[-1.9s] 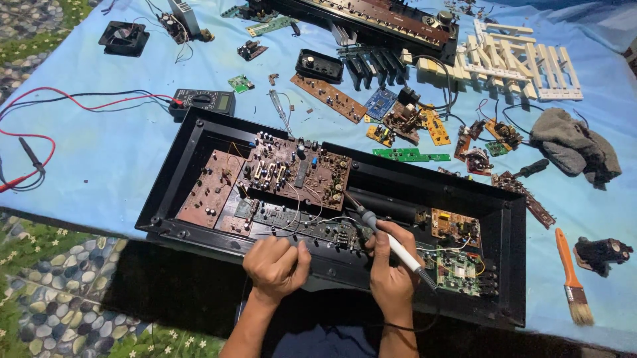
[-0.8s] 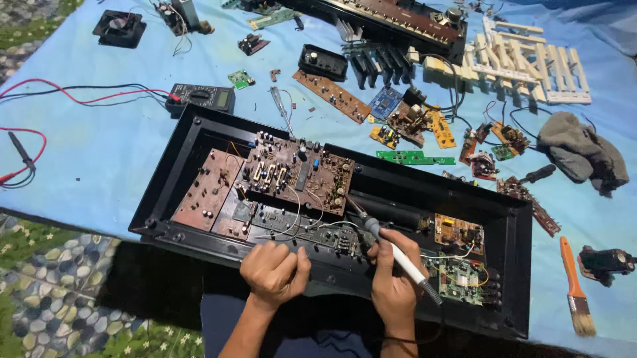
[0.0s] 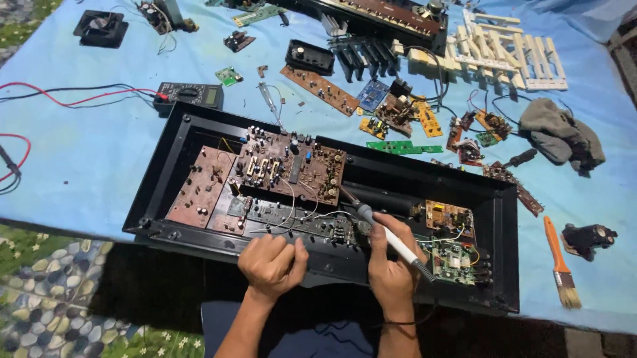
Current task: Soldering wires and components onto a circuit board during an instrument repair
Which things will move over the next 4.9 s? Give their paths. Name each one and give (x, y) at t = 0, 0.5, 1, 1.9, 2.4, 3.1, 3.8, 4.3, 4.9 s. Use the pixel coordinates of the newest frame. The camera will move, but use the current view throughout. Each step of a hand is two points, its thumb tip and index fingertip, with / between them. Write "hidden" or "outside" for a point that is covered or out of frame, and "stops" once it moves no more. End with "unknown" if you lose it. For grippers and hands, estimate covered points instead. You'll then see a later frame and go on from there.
white and grey soldering iron: (389, 237) (427, 260) (433, 276) stops
right hand: (374, 227)/(376, 216) (414, 252)/(418, 242) (431, 263)/(421, 262) stops

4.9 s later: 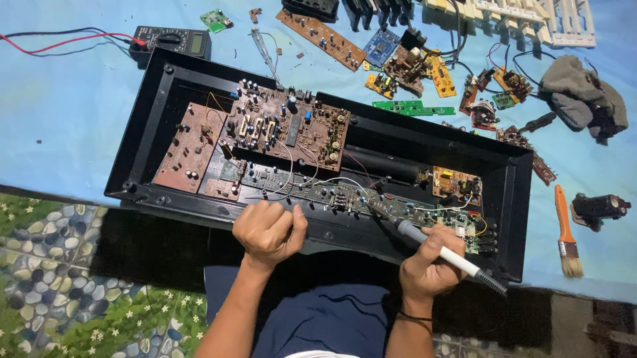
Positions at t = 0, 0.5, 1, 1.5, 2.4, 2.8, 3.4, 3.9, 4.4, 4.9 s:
white and grey soldering iron: (437, 249) (437, 248) (437, 249) (435, 248) (468, 255) (467, 251) (464, 249) (462, 249) stops
right hand: (436, 236)/(430, 236) (436, 235)/(432, 235) (434, 234)/(429, 234) (433, 236)/(430, 235) (470, 240)/(461, 237) (470, 237)/(461, 236) (466, 235)/(457, 233) (466, 234)/(457, 233) (461, 234)/(454, 232) (458, 234)/(449, 231)

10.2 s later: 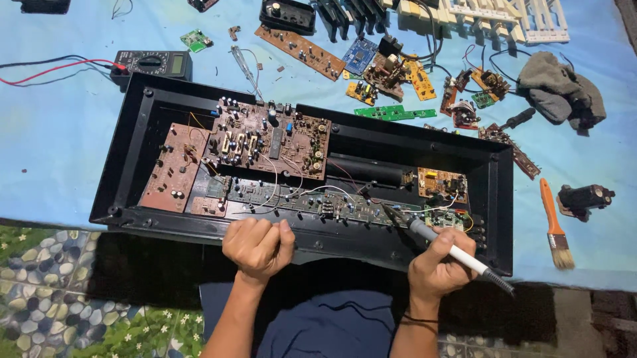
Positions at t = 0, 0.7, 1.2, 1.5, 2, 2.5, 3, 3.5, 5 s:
white and grey soldering iron: (449, 248) (450, 248) (447, 247) (446, 248) (446, 249) (450, 250) (481, 261) (472, 262) (471, 257)
right hand: (447, 233)/(440, 233) (451, 234)/(443, 234) (445, 233)/(440, 235) (444, 235)/(440, 239) (449, 233)/(437, 240) (451, 237)/(443, 239) (487, 254)/(480, 252) (475, 249)/(466, 251) (477, 244)/(467, 246)

